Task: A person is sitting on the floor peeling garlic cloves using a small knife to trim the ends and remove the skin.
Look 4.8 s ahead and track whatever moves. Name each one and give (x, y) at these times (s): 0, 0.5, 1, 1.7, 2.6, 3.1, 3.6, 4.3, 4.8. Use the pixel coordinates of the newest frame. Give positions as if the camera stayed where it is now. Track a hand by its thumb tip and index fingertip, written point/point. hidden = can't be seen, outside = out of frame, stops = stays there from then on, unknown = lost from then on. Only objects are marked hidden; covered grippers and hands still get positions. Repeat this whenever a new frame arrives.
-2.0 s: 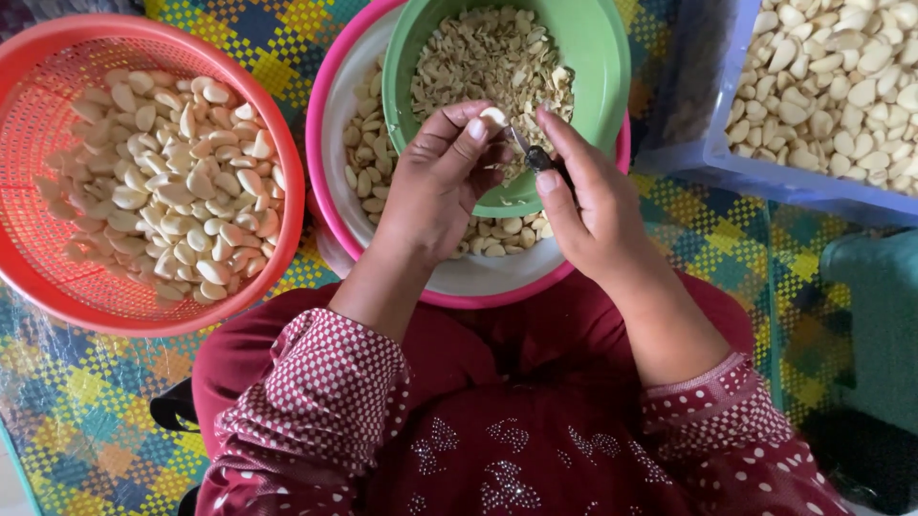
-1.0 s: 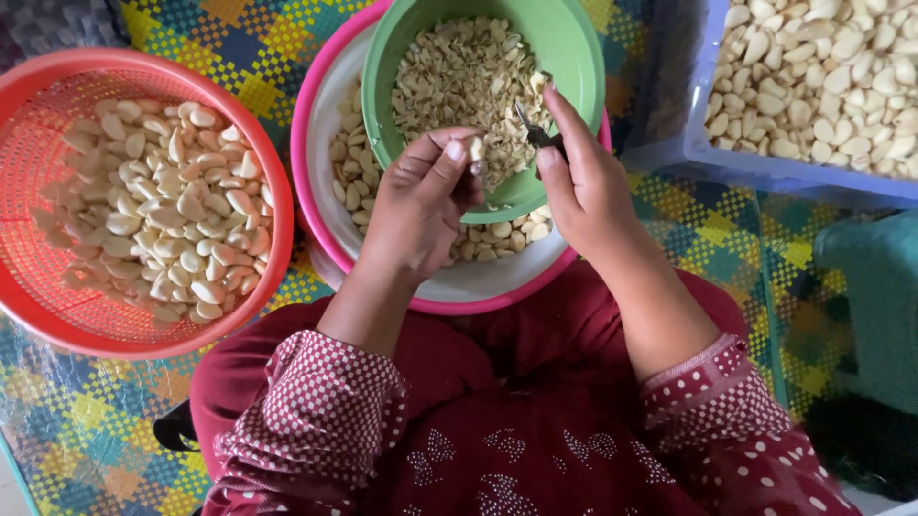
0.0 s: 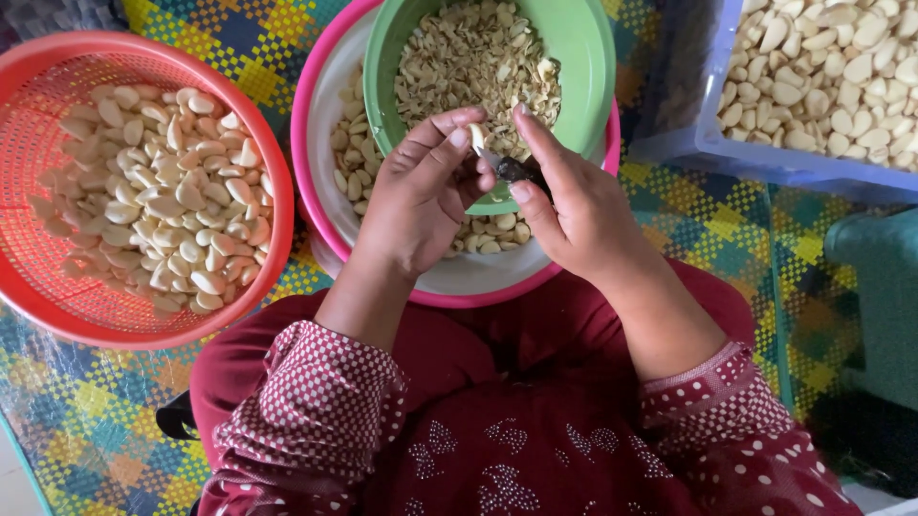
small knife with black handle: (511, 169) (512, 169) (521, 179) (520, 161) (517, 166) (527, 151) (539, 132) (526, 133) (527, 140)
garlic clove: (476, 138) (480, 140) (481, 157) (489, 149) (484, 148) (485, 151) (175, 154) hidden hidden
left hand: (463, 134)/(479, 116) (466, 136)/(485, 117) (468, 150)/(486, 132) (482, 165)/(494, 128) (475, 165)/(487, 127) (478, 173)/(485, 123) (165, 178)/(168, 127) (364, 168)/(356, 159) (372, 159)/(366, 106)
right hand: (519, 189)/(519, 122) (522, 188)/(525, 119) (530, 196)/(524, 124) (524, 175)/(536, 106) (521, 178)/(531, 104) (535, 168)/(551, 93) (549, 147)/(562, 79) (537, 149)/(548, 81) (535, 161)/(542, 90)

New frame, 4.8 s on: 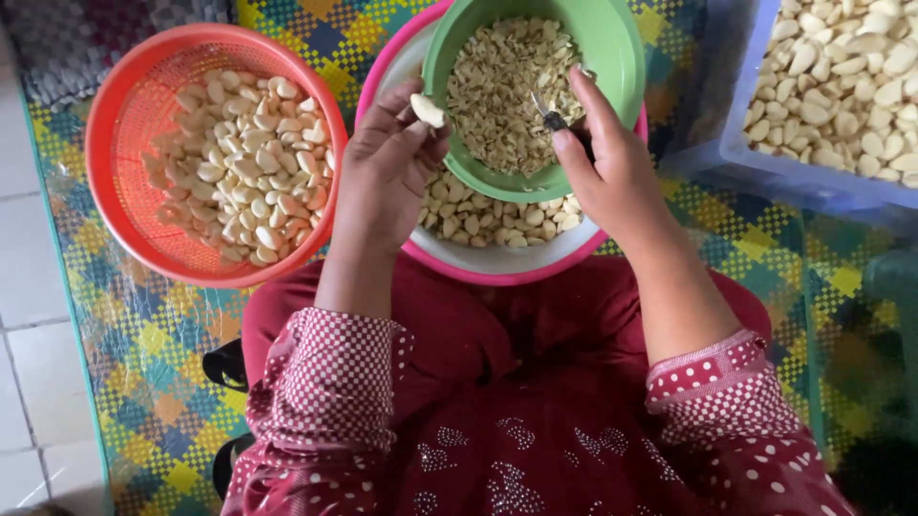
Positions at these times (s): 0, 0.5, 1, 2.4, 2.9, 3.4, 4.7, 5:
small knife with black handle: (555, 122) (527, 135) (525, 137) (525, 144) (526, 148) (526, 149) (533, 141) (528, 149)
garlic clove: (427, 110) (491, 112) (495, 116) (479, 103) (501, 115) (500, 118) (501, 121) (496, 130)
left hand: (417, 127)/(417, 83) (486, 126)/(487, 89) (497, 129)/(495, 103) (473, 120)/(468, 65) (497, 144)/(502, 86) (495, 147)/(505, 91) (501, 130)/(508, 93) (486, 132)/(503, 97)
right hand: (561, 142)/(572, 77) (531, 153)/(544, 87) (529, 157)/(542, 91) (532, 161)/(541, 94) (534, 167)/(526, 110) (537, 168)/(532, 97) (539, 158)/(553, 84) (537, 165)/(542, 94)

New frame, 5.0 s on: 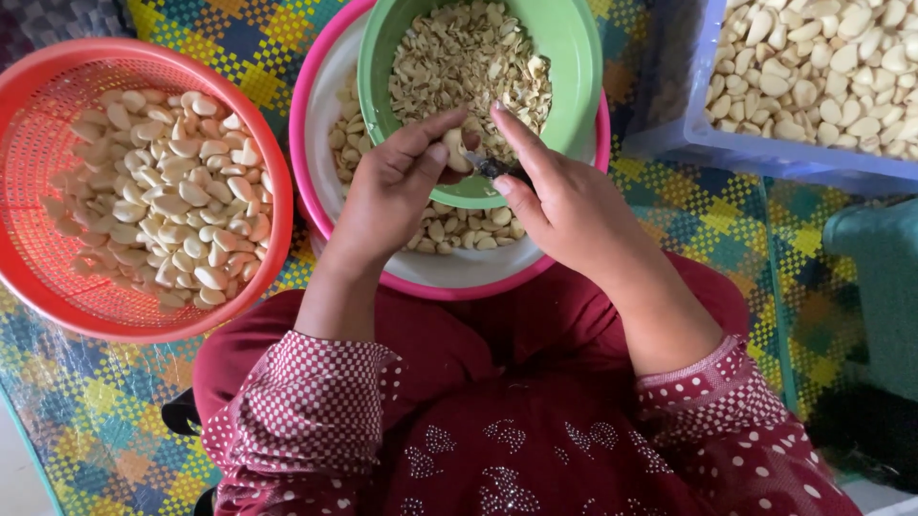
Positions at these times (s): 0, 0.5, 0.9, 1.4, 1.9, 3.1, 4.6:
small knife with black handle: (493, 168) (499, 152) (490, 156) (490, 142) (512, 123) (524, 114) (502, 136)
garlic clove: (456, 149) (456, 154) (457, 154) (459, 156) (456, 172) hidden hidden
left hand: (445, 153)/(460, 112) (435, 152)/(462, 123) (439, 150)/(465, 123) (442, 149)/(470, 115) (440, 171)/(461, 130) (362, 181)/(358, 159) (429, 154)/(444, 135)
right hand: (504, 183)/(502, 107) (507, 168)/(504, 100) (501, 170)/(505, 101) (507, 159)/(512, 89) (524, 139)/(537, 71) (533, 129)/(549, 60) (508, 150)/(524, 79)

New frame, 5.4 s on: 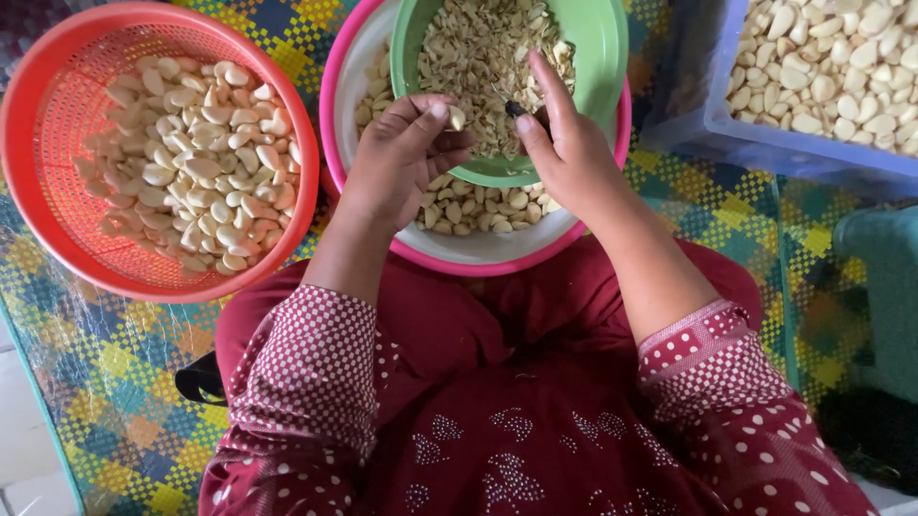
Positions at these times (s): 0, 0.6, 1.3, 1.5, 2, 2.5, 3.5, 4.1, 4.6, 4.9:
small knife with black handle: (515, 110) (527, 102) (537, 100) (532, 104) (510, 120) (510, 130) (532, 116) (529, 119) (525, 123) (522, 129)
garlic clove: hidden hidden (433, 202) (465, 153) (476, 113) (479, 110) hidden hidden hidden hidden
garlic clove: hidden hidden hidden hidden hidden hidden hidden hidden (432, 102) (471, 108)
left hand: (434, 110)/(448, 107) (389, 172)/(392, 164) (435, 207)/(435, 195) (454, 163)/(457, 135) (474, 125)/(474, 97) (478, 127)/(473, 98) (255, 151)/(256, 127) (382, 115)/(377, 94) (412, 102)/(424, 69) (475, 127)/(475, 93)
right hand: (526, 125)/(537, 54) (534, 115)/(550, 48) (540, 115)/(564, 41) (536, 122)/(554, 46) (518, 142)/(530, 62) (515, 147)/(529, 67) (540, 132)/(556, 61) (537, 134)/(555, 63) (533, 141)/(547, 61) (527, 149)/(547, 69)

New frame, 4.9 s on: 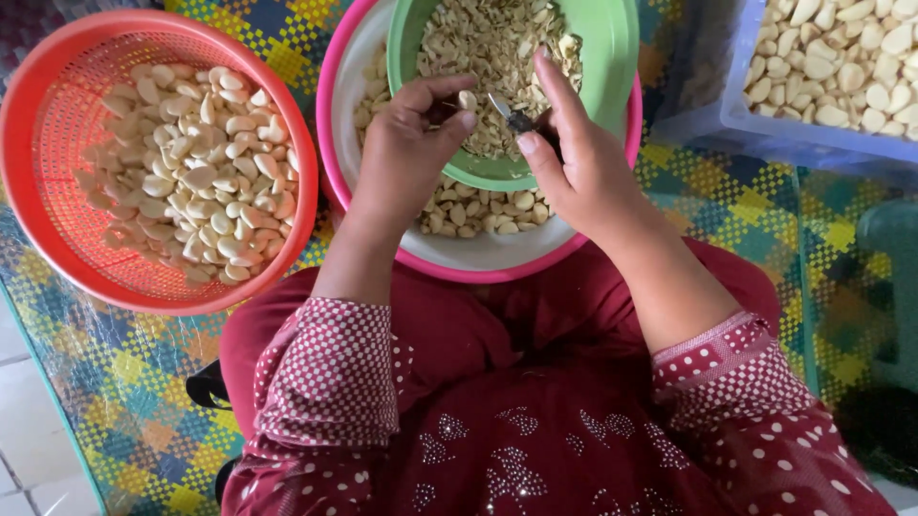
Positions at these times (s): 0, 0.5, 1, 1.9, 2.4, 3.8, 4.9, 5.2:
small knife with black handle: (519, 122) (513, 130) (514, 127) (513, 125) (520, 116) (503, 138) (507, 134) (523, 109)
garlic clove: (466, 100) (482, 111) (480, 111) hidden hidden hidden hidden hidden
left hand: (471, 120)/(470, 85) (483, 129)/(482, 101) (488, 125)/(483, 102) (370, 170)/(382, 162) (390, 177)/(389, 170) (476, 133)/(474, 100) (464, 131)/(472, 98) (469, 137)/(478, 108)
right hand: (525, 142)/(544, 57) (517, 145)/(535, 70) (520, 143)/(536, 66) (525, 134)/(525, 71) (532, 129)/(534, 63) (511, 156)/(514, 86) (513, 151)/(525, 76) (530, 126)/(544, 50)

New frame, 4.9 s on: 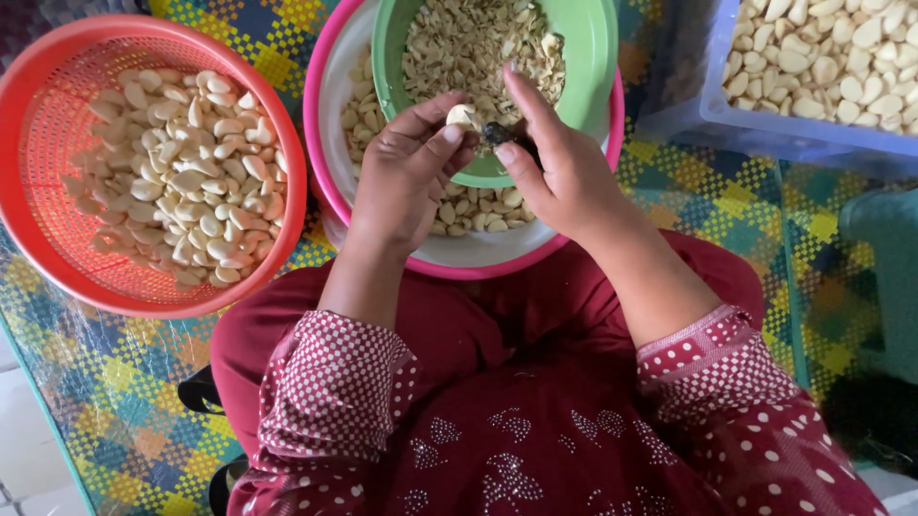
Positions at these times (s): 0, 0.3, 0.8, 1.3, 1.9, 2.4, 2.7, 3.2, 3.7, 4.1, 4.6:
small knife with black handle: (496, 135) (513, 109) (514, 115) (504, 124) (503, 128) (492, 141) (492, 142) (492, 145) (493, 143) (510, 154) (506, 162)
left hand: (452, 132)/(460, 98) (457, 138)/(466, 108) (466, 135)/(463, 103) (463, 127)/(458, 98) (453, 122)/(452, 101) (437, 116)/(449, 91) (436, 115)/(450, 92) (438, 119)/(449, 97) (448, 126)/(460, 105) (443, 119)/(456, 99) (457, 132)/(462, 99)
right hand: (503, 152)/(513, 75) (519, 126)/(532, 49) (520, 129)/(532, 58) (511, 143)/(520, 67) (509, 148)/(513, 76) (501, 161)/(500, 89) (502, 163)/(501, 87) (502, 163)/(500, 87) (502, 162)/(501, 84) (519, 142)/(493, 85) (523, 140)/(485, 95)

